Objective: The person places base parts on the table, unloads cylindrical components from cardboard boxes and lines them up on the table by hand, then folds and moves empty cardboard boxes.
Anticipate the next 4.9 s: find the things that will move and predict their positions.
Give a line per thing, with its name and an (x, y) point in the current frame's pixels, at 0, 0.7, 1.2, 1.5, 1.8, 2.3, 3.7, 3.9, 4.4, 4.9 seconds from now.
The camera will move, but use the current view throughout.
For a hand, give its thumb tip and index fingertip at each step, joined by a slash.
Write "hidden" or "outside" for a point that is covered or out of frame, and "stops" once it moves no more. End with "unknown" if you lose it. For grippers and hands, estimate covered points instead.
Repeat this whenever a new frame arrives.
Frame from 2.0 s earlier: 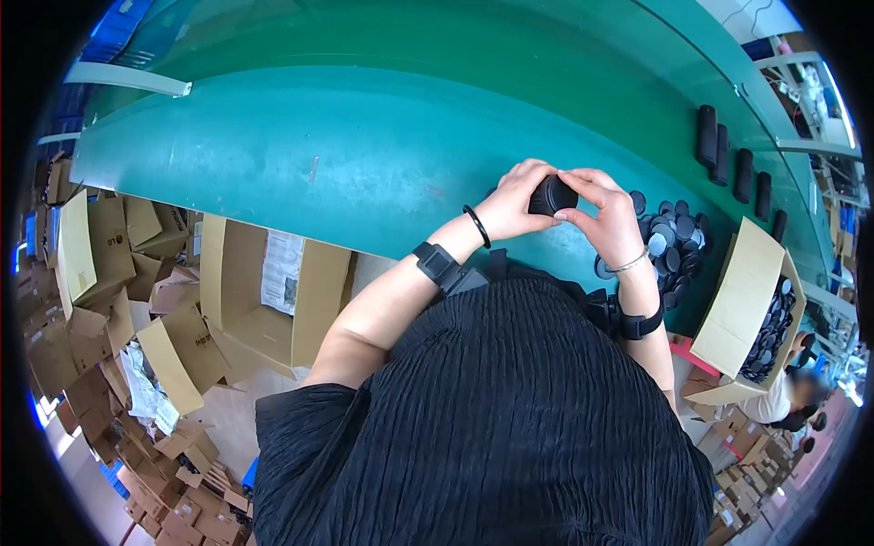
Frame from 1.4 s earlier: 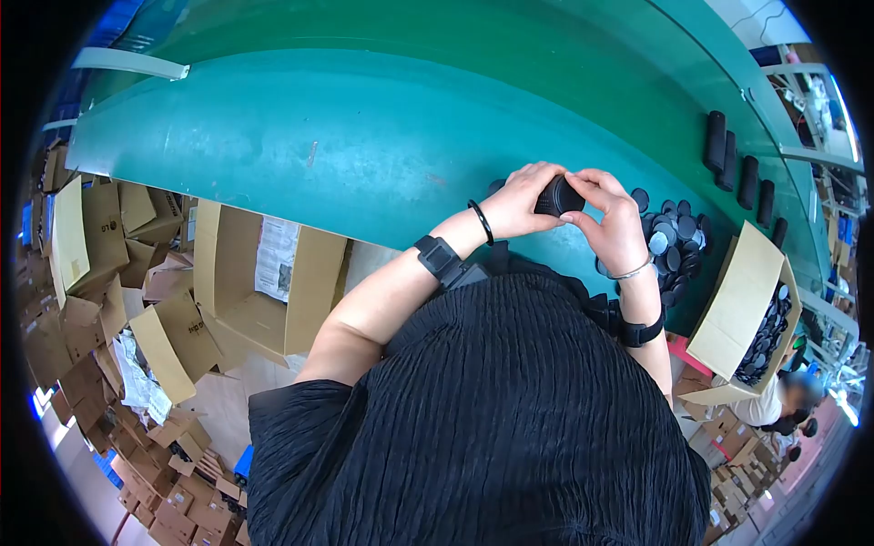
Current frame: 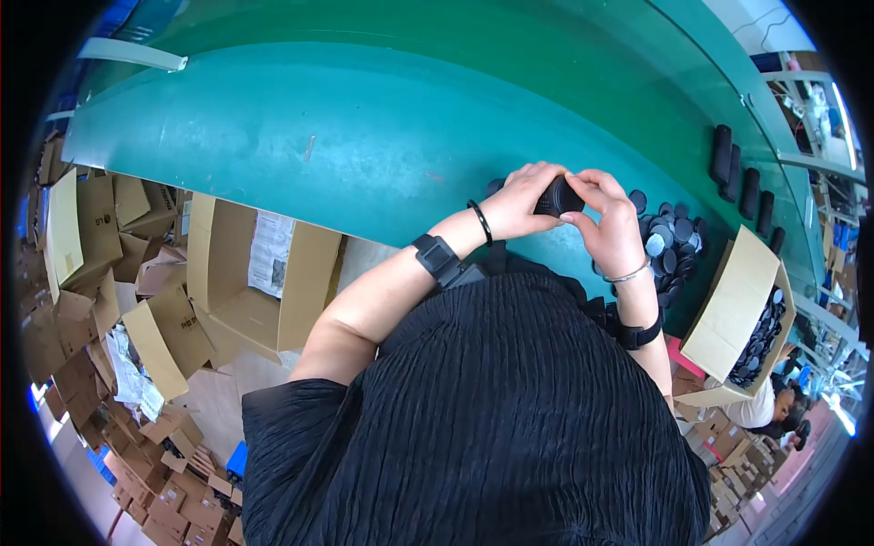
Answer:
black cylinder with end cap: (556, 197) (551, 197) (537, 200) (540, 205) (588, 156) (681, 99) hidden hidden hidden hidden
right hand: (572, 220)/(573, 178) (566, 205)/(565, 172) (553, 202)/(543, 178) (552, 212)/(542, 187) (622, 169)/(617, 152) (676, 135)/(677, 113) (429, 486)/(431, 483) (436, 474)/(438, 471) (453, 443)/(455, 446) (468, 452)/(471, 455)

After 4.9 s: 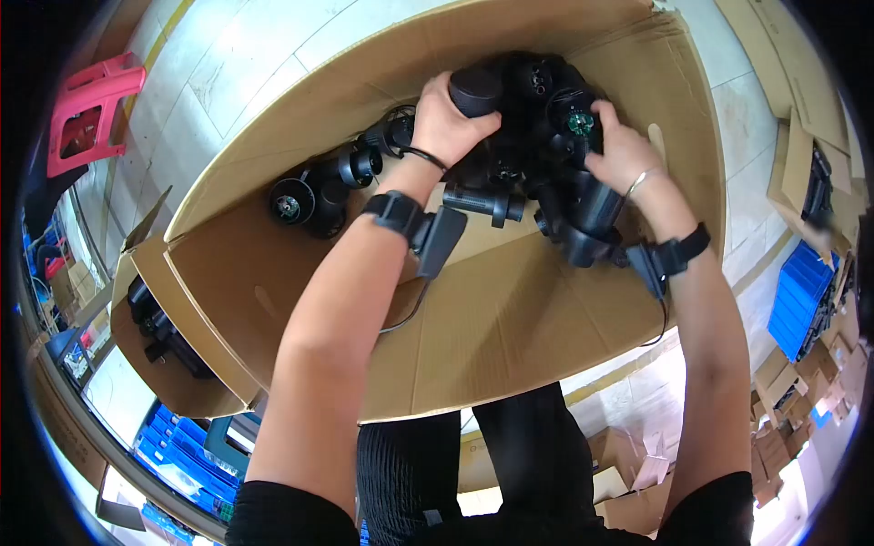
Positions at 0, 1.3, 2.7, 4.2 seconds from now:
black base part with post: (593, 218) (607, 205) outside (219, 543)
black base part with post: (474, 98) (490, 180) outside outside
left hand: (497, 118)/(472, 78) (512, 165)/(509, 125) outside outside
right hand: (592, 150)/(599, 114) (590, 149)/(553, 94) outside outside/(212, 544)

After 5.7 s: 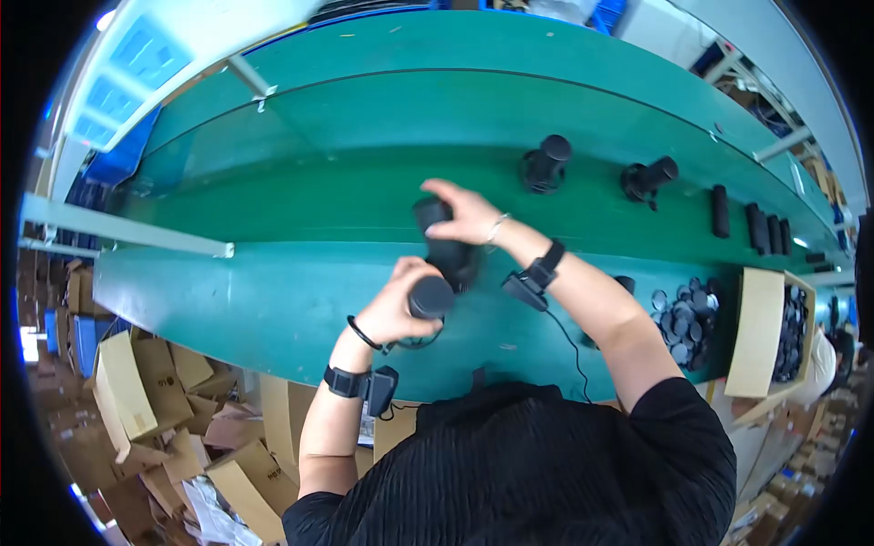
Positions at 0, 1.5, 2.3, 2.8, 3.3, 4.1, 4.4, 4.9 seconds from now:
black base part with post: (445, 243) (472, 154) stops
black base part with post: (427, 300) (282, 174) (282, 174) (283, 165) (293, 175) stops
black base part with post: (619, 291) (451, 293) (365, 146) (378, 155) stops
left hand: (434, 319)/(437, 276) (436, 326)/(439, 262) (367, 158)/(338, 137) (286, 160)/(262, 142) (335, 308)/(334, 302) (412, 519)/(404, 512) (401, 519)/(405, 516) (404, 511)/(409, 510)
right hand: (431, 232)/(425, 191) (437, 301)/(436, 240) (495, 331)/(490, 318) (481, 337)/(475, 324) (493, 356)/(482, 344) (387, 485)/(386, 478) (348, 440)/(354, 435) (354, 398)/(339, 385)

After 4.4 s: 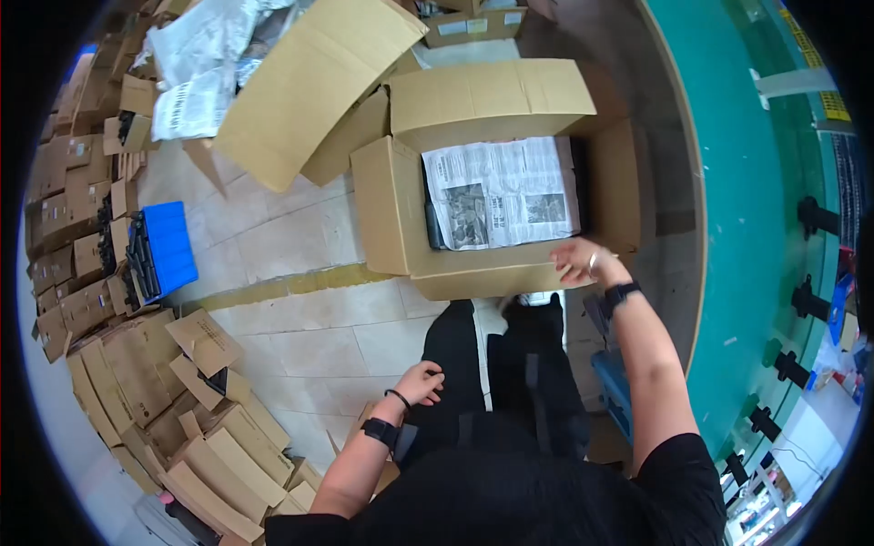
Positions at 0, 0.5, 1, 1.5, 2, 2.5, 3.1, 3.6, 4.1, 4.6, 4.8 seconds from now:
newspaper sheet: (501, 192) (493, 190) (511, 198) outside (225, 55) (288, 36) hidden hidden hidden hidden hidden
bunch of black perforated tubes: hidden hidden (451, 209) (451, 209) (451, 209) (451, 209) (451, 209) (484, 218) stops
left hand: (443, 375)/(441, 369) (422, 348)/(429, 353) (430, 345)/(433, 346) (365, 314)/(367, 308) (298, 346)/(300, 345) (341, 347)/(345, 346) (380, 234)/(386, 232) (445, 216)/(432, 213) (448, 213)/(431, 211) (467, 223)/(448, 214) (470, 223)/(450, 212)
right hand: (553, 258)/(552, 259) (512, 194)/(523, 169) (558, 208)/(566, 195) unknown

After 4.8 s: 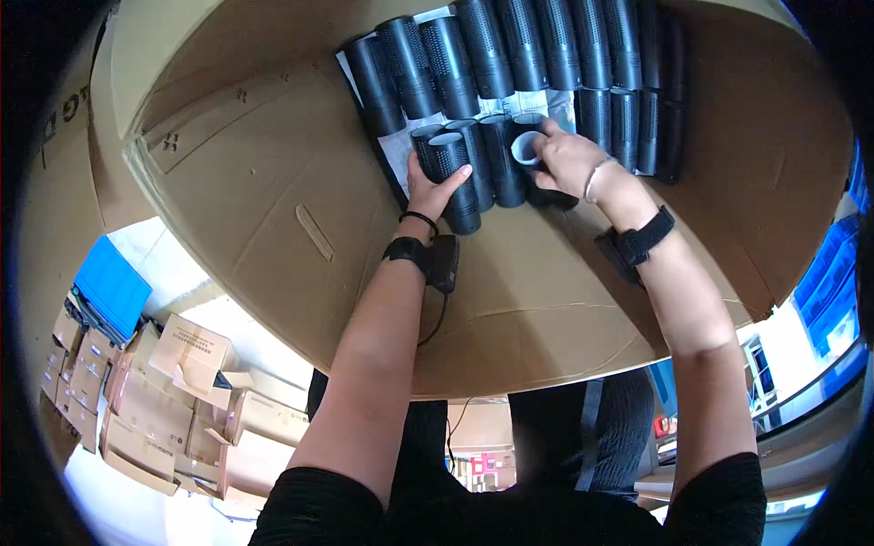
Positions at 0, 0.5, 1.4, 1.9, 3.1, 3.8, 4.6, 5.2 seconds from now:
bunch of black perforated tubes: (485, 164) (482, 167) (487, 180) (527, 288) (783, 497) (781, 488) hidden hidden
left hand: (465, 172)/(419, 146) (466, 171)/(420, 149) (469, 181)/(453, 140) (466, 321)/(457, 212) unknown
right hand: (540, 170)/(539, 148) (588, 132)/(615, 104) (530, 186)/(517, 137) (587, 334)/(587, 202) (775, 511)/(783, 476) (765, 484)/(760, 465) outside/(690, 529) (687, 157)/(696, 157)

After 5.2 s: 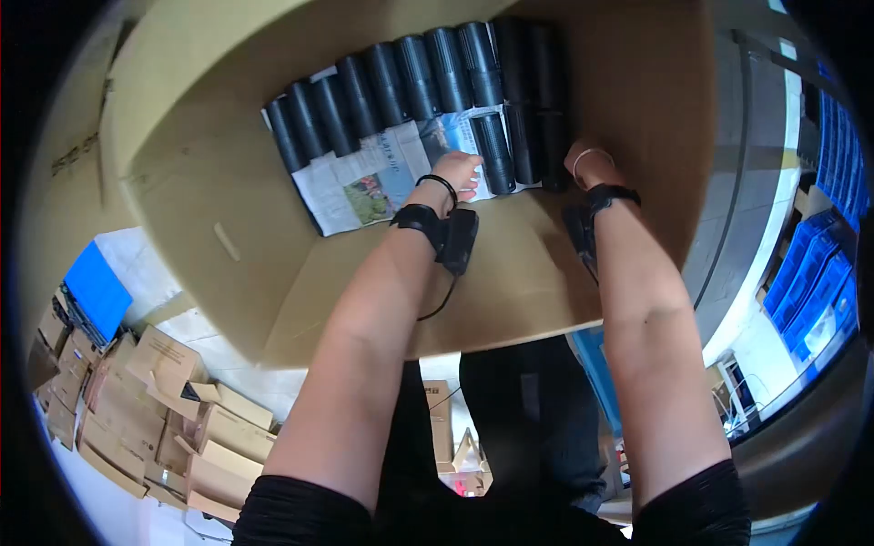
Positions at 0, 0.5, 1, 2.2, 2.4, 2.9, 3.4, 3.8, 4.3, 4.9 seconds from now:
bunch of black perforated tubes: (522, 145) (528, 160) (502, 165) (463, 67) (474, 71) (483, 80) (482, 88) (471, 93) (462, 98) (439, 121)
left hand: (489, 160)/(476, 161) (511, 144)/(495, 133) (481, 173)/(474, 146) (454, 74)/(404, 51) (457, 65)/(401, 56) (454, 47)/(439, 51) (411, 58)/(424, 73) (399, 64)/(421, 72) (396, 74)/(419, 74) (386, 114)/(416, 116)
right hand: (565, 157)/(580, 156) (541, 162)/(541, 139) (510, 165)/(507, 142) (494, 62)/(506, 24) (515, 68)/(551, 52) (546, 63)/(541, 61) (555, 64)/(543, 72) (551, 66)/(530, 71) (536, 62)/(505, 63) (500, 105)/(477, 108)

